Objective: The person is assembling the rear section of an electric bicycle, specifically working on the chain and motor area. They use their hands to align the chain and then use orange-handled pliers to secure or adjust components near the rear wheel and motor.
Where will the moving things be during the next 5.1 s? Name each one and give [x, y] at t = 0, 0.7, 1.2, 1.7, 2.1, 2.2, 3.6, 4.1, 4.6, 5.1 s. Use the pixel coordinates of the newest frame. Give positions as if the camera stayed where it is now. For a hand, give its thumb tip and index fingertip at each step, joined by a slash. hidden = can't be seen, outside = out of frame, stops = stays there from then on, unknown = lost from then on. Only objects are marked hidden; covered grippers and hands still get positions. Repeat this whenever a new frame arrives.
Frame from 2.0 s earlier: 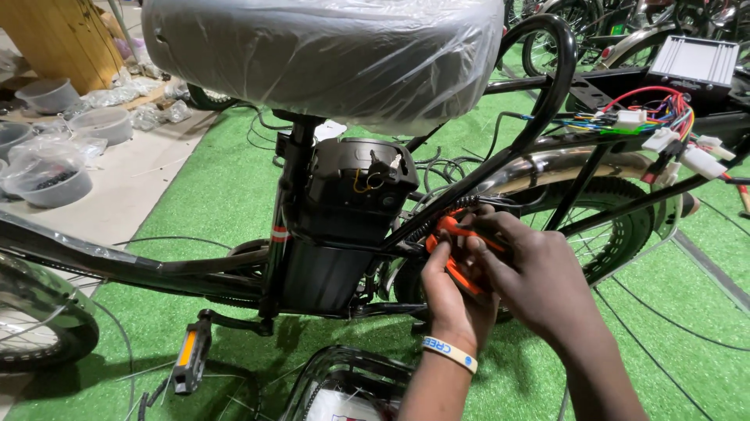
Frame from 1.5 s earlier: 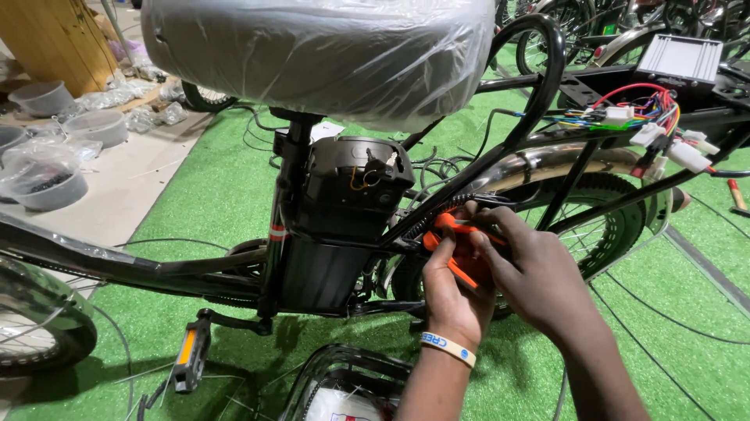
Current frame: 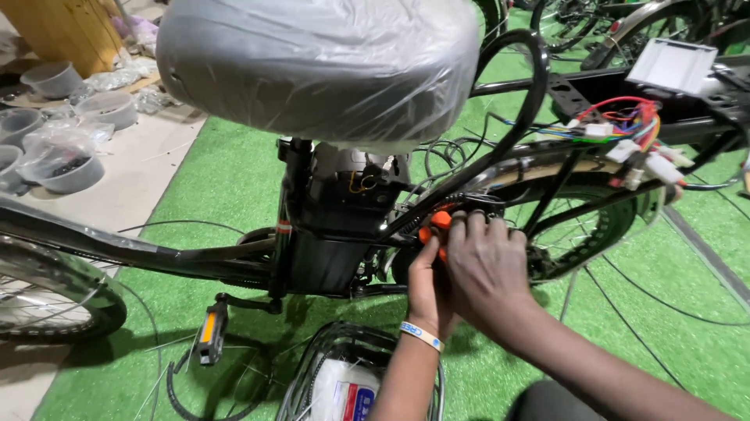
orange-handled pliers: [437, 228] [444, 240] [444, 237] [448, 240] [441, 228] [445, 230] [451, 236] stops
left hand: [441, 231]/[454, 223] [440, 230]/[451, 219] [455, 231]/[459, 216] [482, 222]/[488, 216] [485, 218]/[491, 211] [489, 210]/[495, 203] [452, 217]/[456, 209] [449, 215]/[449, 209] [452, 216]/[454, 211] [454, 214]/[457, 212]
right hand: [462, 274]/[467, 221] [460, 289]/[480, 237] [460, 286]/[480, 244] [459, 266]/[479, 234] [461, 242]/[474, 239] [467, 239]/[466, 239] [466, 283]/[486, 255] [457, 289]/[483, 268] [457, 294]/[487, 275] [465, 299]/[494, 278]

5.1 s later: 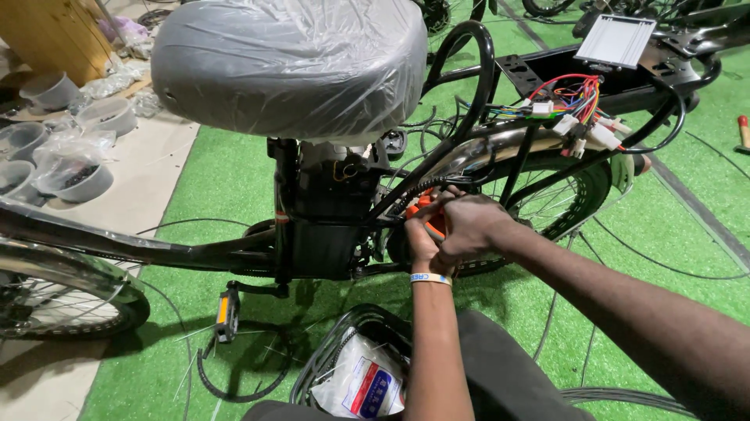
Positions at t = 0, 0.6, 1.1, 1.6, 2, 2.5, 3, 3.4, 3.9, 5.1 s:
orange-handled pliers: [427, 210] [424, 203] [439, 219] [455, 244] [446, 235] [461, 231] [435, 244] [422, 252] [431, 245] [425, 194]
left hand: [432, 193]/[436, 191] [428, 195]/[434, 195] [455, 228]/[456, 232] [457, 255]/[459, 247] [449, 244]/[451, 240] [466, 248]/[467, 258] [431, 250]/[433, 254] [418, 255]/[416, 263] [425, 246]/[439, 255] [415, 192]/[426, 205]
right hand: [432, 266]/[458, 247] [449, 230]/[459, 221] [457, 257]/[475, 207] [472, 245]/[475, 240] [471, 232]/[474, 229] [495, 229]/[494, 227] [469, 251]/[471, 260] [443, 264]/[451, 270] [485, 251]/[478, 232] [450, 178]/[458, 181]

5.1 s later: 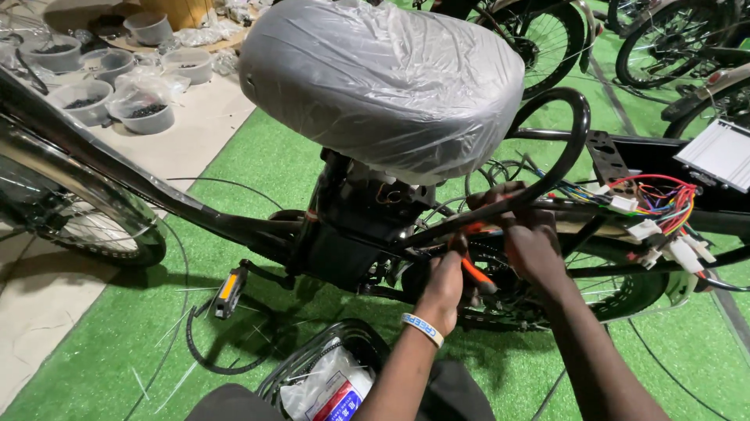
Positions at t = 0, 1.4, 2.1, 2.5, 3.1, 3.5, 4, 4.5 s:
orange-handled pliers: [471, 246] [474, 213] [497, 197] [481, 182] [489, 202] [485, 189] [482, 189] [479, 189]
left hand: [464, 243]/[469, 259] [459, 251]/[463, 267] [436, 231]/[453, 229] [434, 239]/[441, 227] [432, 258]/[439, 232] [436, 260]/[447, 229] [439, 258]/[448, 231] [441, 255]/[451, 229]
right hand: [503, 237]/[510, 242] [482, 224]/[490, 182] [520, 173]/[524, 160] [501, 163]/[498, 149] [490, 214]/[496, 166] [483, 193]/[487, 151] [493, 182]/[493, 152] [491, 175]/[484, 143]

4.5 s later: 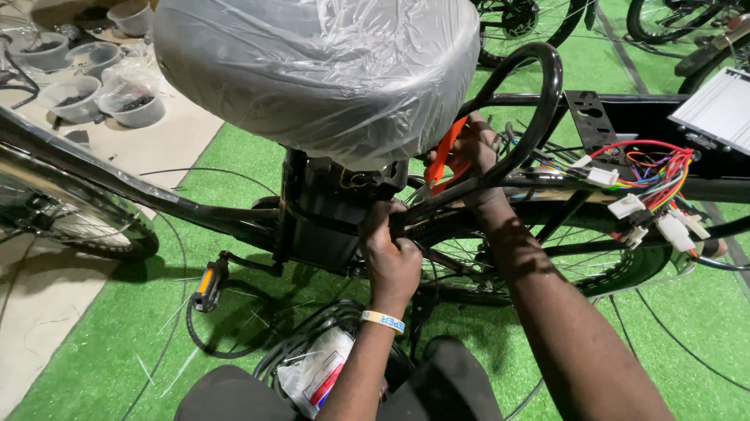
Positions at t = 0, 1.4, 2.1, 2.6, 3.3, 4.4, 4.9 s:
orange-handled pliers: [445, 161] [459, 245] [473, 314] [457, 307] [437, 277] [488, 312] [455, 241]
left hand: [401, 239]/[409, 210] [387, 251]/[388, 254] [406, 242]/[401, 235] [377, 241]/[384, 241] [374, 248]/[390, 247] [390, 237]/[409, 238] [403, 251]/[422, 269]
right hand: [455, 146]/[449, 109] [523, 238]/[523, 232] [447, 246]/[453, 212] [440, 230]/[472, 226] [469, 200]/[466, 221] [505, 274]/[502, 262] [550, 243]/[513, 249]

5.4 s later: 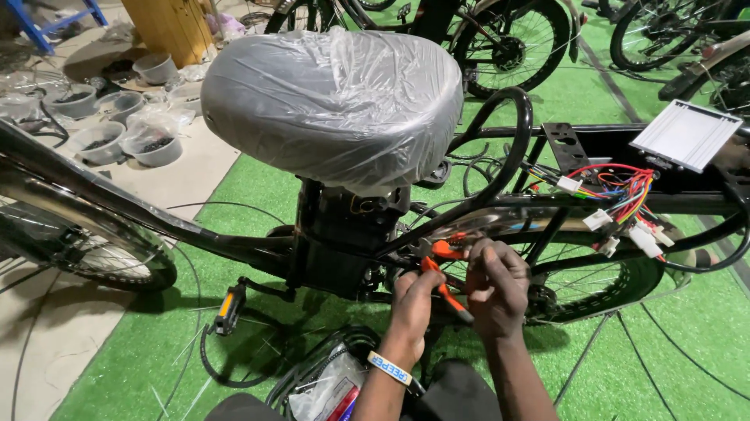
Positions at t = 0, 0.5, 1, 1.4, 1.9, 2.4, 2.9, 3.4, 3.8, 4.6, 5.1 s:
orange-handled pliers: [441, 262] [428, 255] [425, 263] [422, 264] [419, 256] [424, 245] [419, 236] [423, 244] [419, 240] stops
left hand: [435, 275]/[442, 285] [418, 266]/[422, 285] [418, 267]/[425, 285] [413, 261]/[433, 260] [413, 261]/[430, 257] [424, 257]/[442, 253] [390, 258]/[403, 256] [384, 271]/[397, 268] [385, 276]/[398, 273] [387, 277]/[400, 274] [416, 250]/[433, 245]
right hand: [491, 255]/[484, 271] [494, 244]/[481, 237] [461, 263]/[452, 262] [482, 250]/[465, 282] [405, 291]/[418, 289] [392, 323]/[412, 301] [401, 297]/[417, 282] [405, 304]/[415, 296] [396, 296]/[416, 291] [397, 288]/[416, 289] [393, 292]/[411, 297]

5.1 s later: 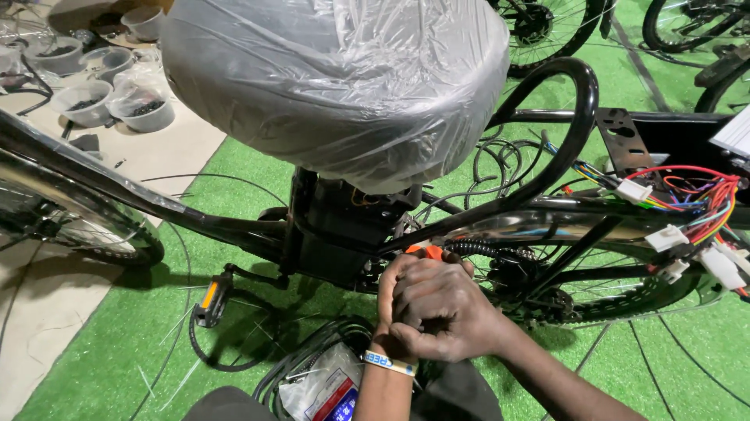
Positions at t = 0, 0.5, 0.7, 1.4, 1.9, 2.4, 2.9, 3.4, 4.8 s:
orange-handled pliers: [427, 251] [426, 255] [432, 275] [415, 386] [376, 369] [383, 347] [407, 326] [410, 329] [440, 285]
left hand: [424, 257]/[445, 253] [420, 261]/[443, 258] [434, 273]/[446, 275] [416, 391]/[424, 389] [380, 374]/[387, 373] [387, 355]/[395, 348] [412, 336]/[419, 334] [415, 340]/[421, 334] [446, 290]/[438, 274]
right hand: [396, 328]/[418, 335] [398, 326]/[408, 328] [471, 282]/[459, 293] [487, 328]/[508, 291] [463, 276]/[465, 274] [449, 258]/[441, 258] [459, 281]/[455, 276] [455, 283]/[459, 276] [456, 293]/[440, 301]

